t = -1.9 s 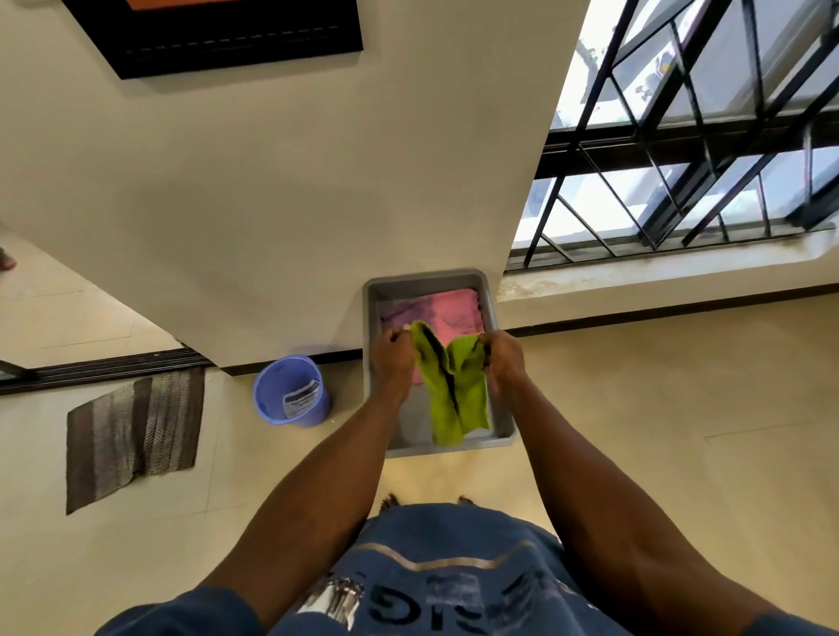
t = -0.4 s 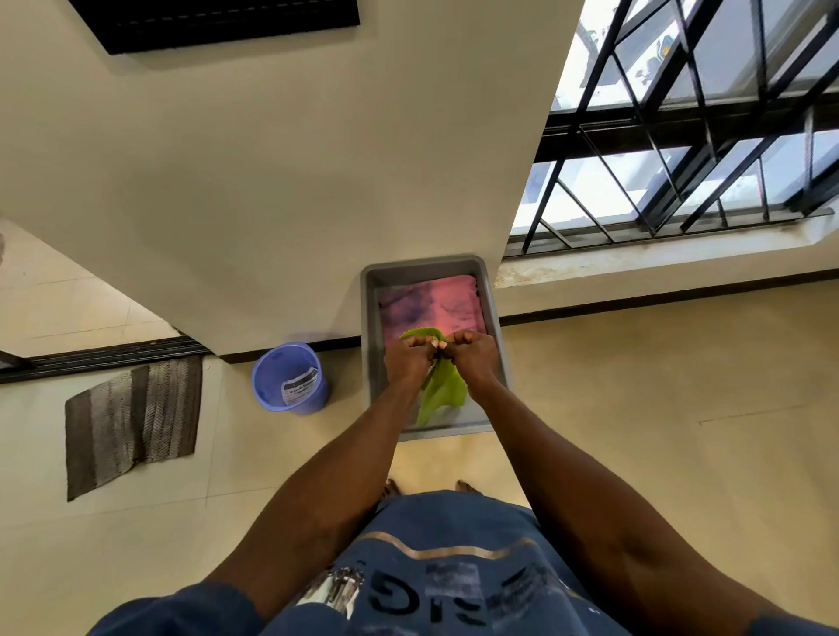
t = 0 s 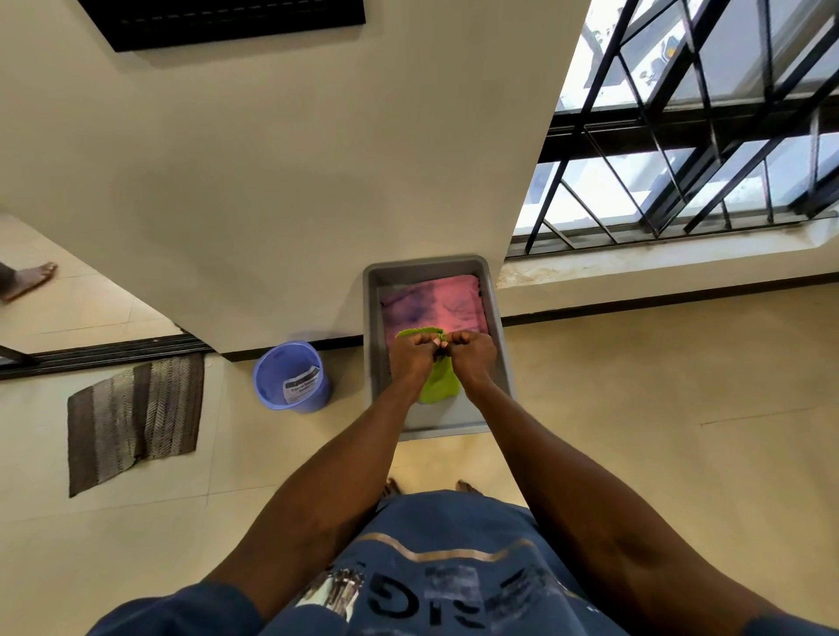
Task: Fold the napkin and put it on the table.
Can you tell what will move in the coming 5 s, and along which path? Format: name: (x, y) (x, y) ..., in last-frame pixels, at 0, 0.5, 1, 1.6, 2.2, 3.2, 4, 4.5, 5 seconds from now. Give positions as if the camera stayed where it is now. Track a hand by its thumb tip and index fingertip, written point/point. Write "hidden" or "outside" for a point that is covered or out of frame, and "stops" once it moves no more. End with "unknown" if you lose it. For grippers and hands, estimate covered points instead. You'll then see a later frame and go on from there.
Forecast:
green napkin: (439, 374) (436, 373) (428, 356) (418, 302) (439, 276) (444, 250) (433, 243) (419, 322) (423, 313)
left hand: (438, 348)/(443, 344) (435, 343)/(435, 337) (417, 316)/(423, 318) (377, 266)/(381, 269) (387, 231)/(401, 214) (394, 211)/(390, 199) (409, 191)/(406, 198) (398, 290)/(385, 281) (388, 296)/(387, 269)
right hand: (448, 350)/(440, 347) (431, 346)/(432, 344) (447, 331)/(445, 304) (452, 288)/(450, 290) (475, 245)/(451, 229) (466, 225)/(459, 209) (468, 181)/(461, 182) (439, 284)/(444, 288) (450, 294)/(449, 276)

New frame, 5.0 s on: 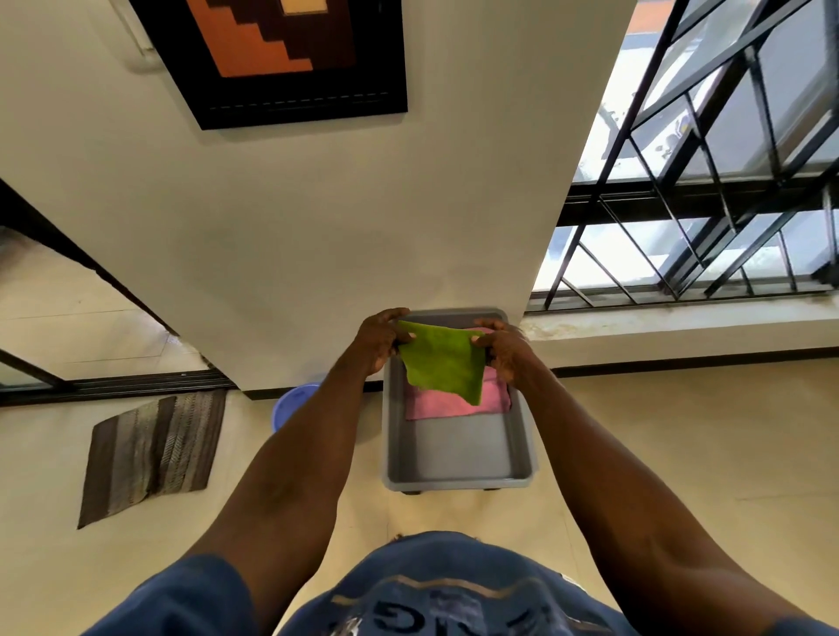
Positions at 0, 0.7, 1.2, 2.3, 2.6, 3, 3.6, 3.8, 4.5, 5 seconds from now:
green napkin: (443, 361) (444, 344) (446, 342) (448, 350) (448, 371) (445, 364) (443, 355) (437, 356) (512, 400) (719, 466)
left hand: (412, 343)/(412, 318) (415, 330)/(417, 318) (413, 332)/(412, 316) (422, 315)/(427, 326) (425, 361)/(432, 362) (427, 362)/(433, 348) (399, 346)/(415, 341) (395, 352)/(407, 346) (516, 391)/(516, 389) (722, 455)/(713, 453)
right hand: (470, 344)/(470, 326) (476, 335)/(479, 325) (477, 332)/(479, 316) (468, 310)/(467, 324) (472, 360)/(465, 353) (468, 371)/(466, 367) (474, 351)/(470, 345) (477, 356)/(469, 353) (526, 379)/(538, 364) (738, 461)/(713, 458)

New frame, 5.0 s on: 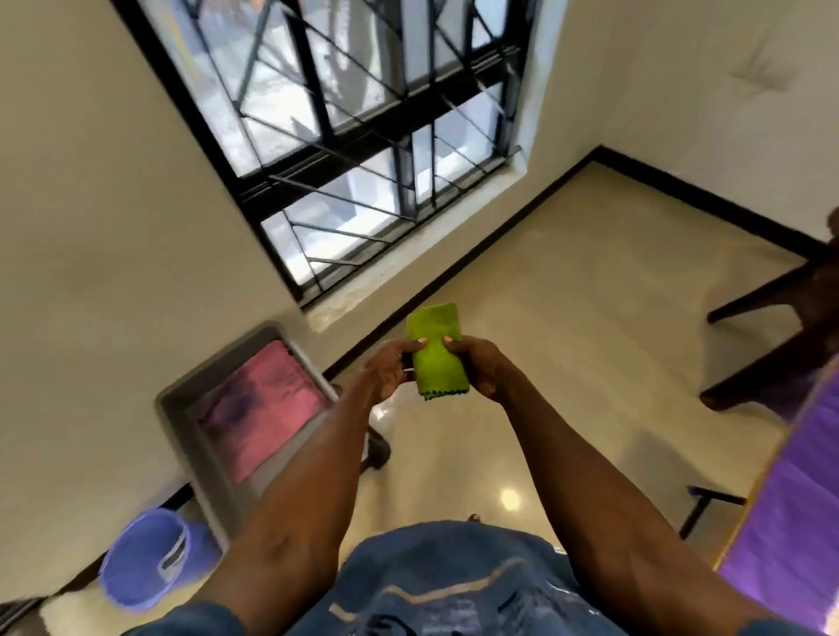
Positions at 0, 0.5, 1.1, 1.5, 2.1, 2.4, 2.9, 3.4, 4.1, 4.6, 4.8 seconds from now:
green napkin: (437, 351) (578, 308) (688, 244) (770, 238) outside outside outside outside outside outside outside
left hand: (430, 344)/(431, 343) (579, 273)/(576, 281) (708, 208)/(702, 219) (762, 209)/(755, 220) outside outside outside outside outside outside outside
right hand: (438, 342)/(437, 346) (586, 299)/(576, 303) (700, 222)/(687, 232) (786, 220)/(780, 230) outside outside outside outside outside outside outside

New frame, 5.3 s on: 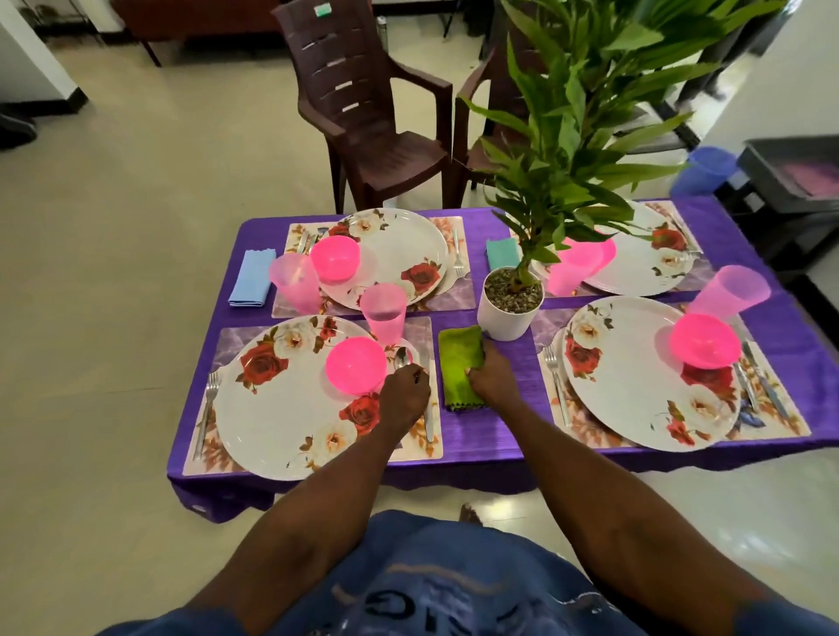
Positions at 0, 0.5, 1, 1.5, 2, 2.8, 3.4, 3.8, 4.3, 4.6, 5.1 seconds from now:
left hand: (421, 373)/(422, 390) (430, 377)/(430, 392) (548, 397)/(540, 400) outside/(831, 467) outside outside outside (838, 159)/(834, 166) outside/(837, 130) outside/(831, 135) (804, 147)/(802, 154)
right hand: (468, 373)/(481, 340) (479, 388)/(489, 358) (584, 416)/(580, 418) outside outside outside outside outside outside outside (838, 165)/(834, 166)

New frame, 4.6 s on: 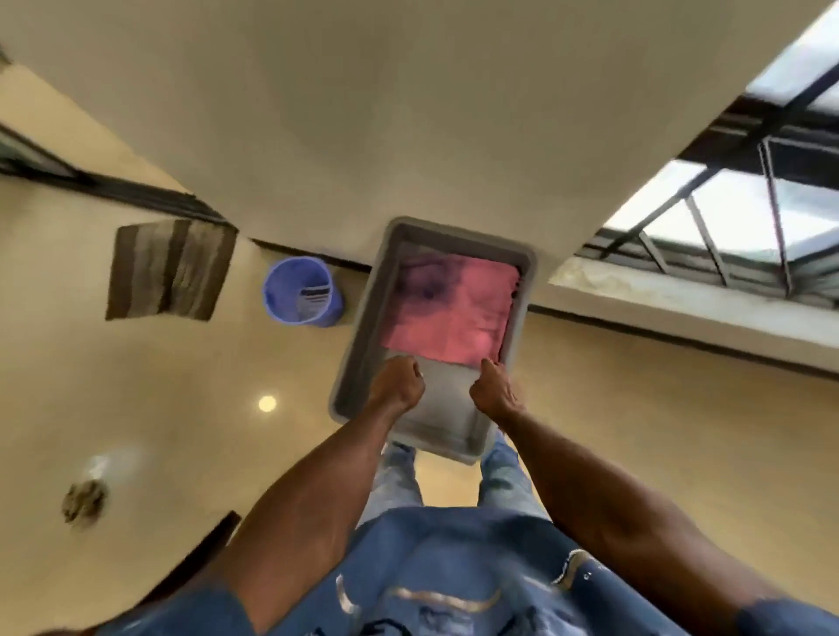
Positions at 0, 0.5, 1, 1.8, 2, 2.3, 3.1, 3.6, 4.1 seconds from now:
pink napkin with dark stain: (450, 306) (450, 306) (442, 306) (426, 412) (432, 405) (403, 390) (389, 336) (382, 347) (364, 414)
left hand: (417, 373)/(413, 378) (394, 366)/(397, 353) (384, 365)/(388, 357) (391, 410)/(394, 415) (396, 383)/(393, 401) (395, 379)/(392, 377) (268, 302)/(288, 295) (269, 294)/(254, 325) (330, 397)/(330, 407)
right hand: (484, 385)/(481, 374) (451, 351)/(446, 348) (458, 338)/(464, 345) (428, 420)/(418, 418) (413, 417)/(419, 415) (385, 378)/(392, 364) (458, 381)/(451, 360) (461, 395)/(451, 392) (382, 423)/(379, 429)

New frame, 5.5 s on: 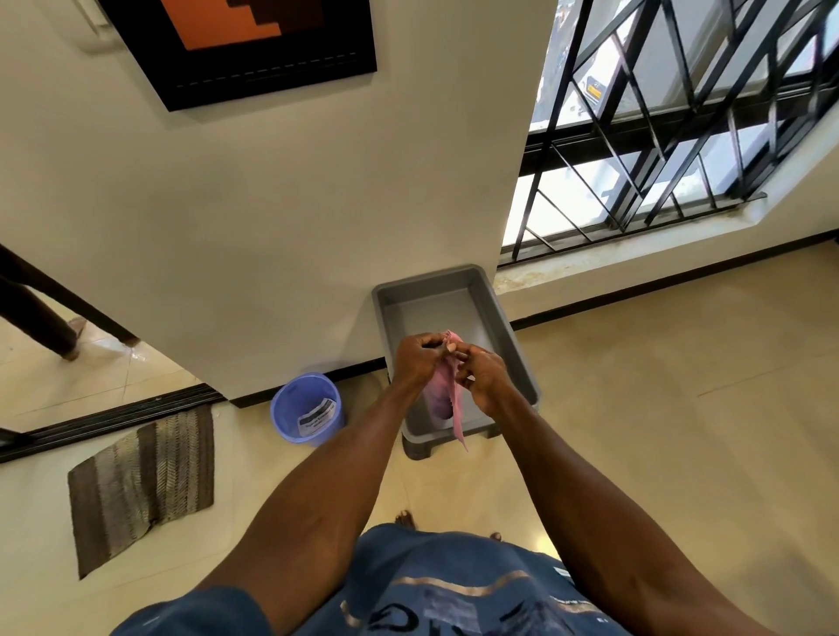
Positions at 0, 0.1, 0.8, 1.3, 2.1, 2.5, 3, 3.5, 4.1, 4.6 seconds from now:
pink napkin with dark stain: (444, 386) (443, 381) (426, 340) (439, 284) (445, 311) (435, 313) (446, 347) (457, 351) (450, 358) (449, 357)
left hand: (450, 346)/(451, 342) (447, 341)/(449, 340) (404, 292)/(416, 287) (390, 256)/(397, 253) (438, 263)/(442, 265) (419, 223)/(411, 219) (404, 312)/(436, 353) (447, 338)/(451, 344) (421, 345)/(421, 336) (414, 347)/(415, 326)
right hand: (453, 346)/(448, 355) (452, 343)/(447, 351) (456, 328)/(460, 328) (479, 260)/(476, 260) (445, 282)/(451, 287) (430, 299)/(430, 297) (455, 311)/(445, 320) (474, 316)/(464, 321) (471, 339)/(473, 334) (476, 338)/(478, 331)

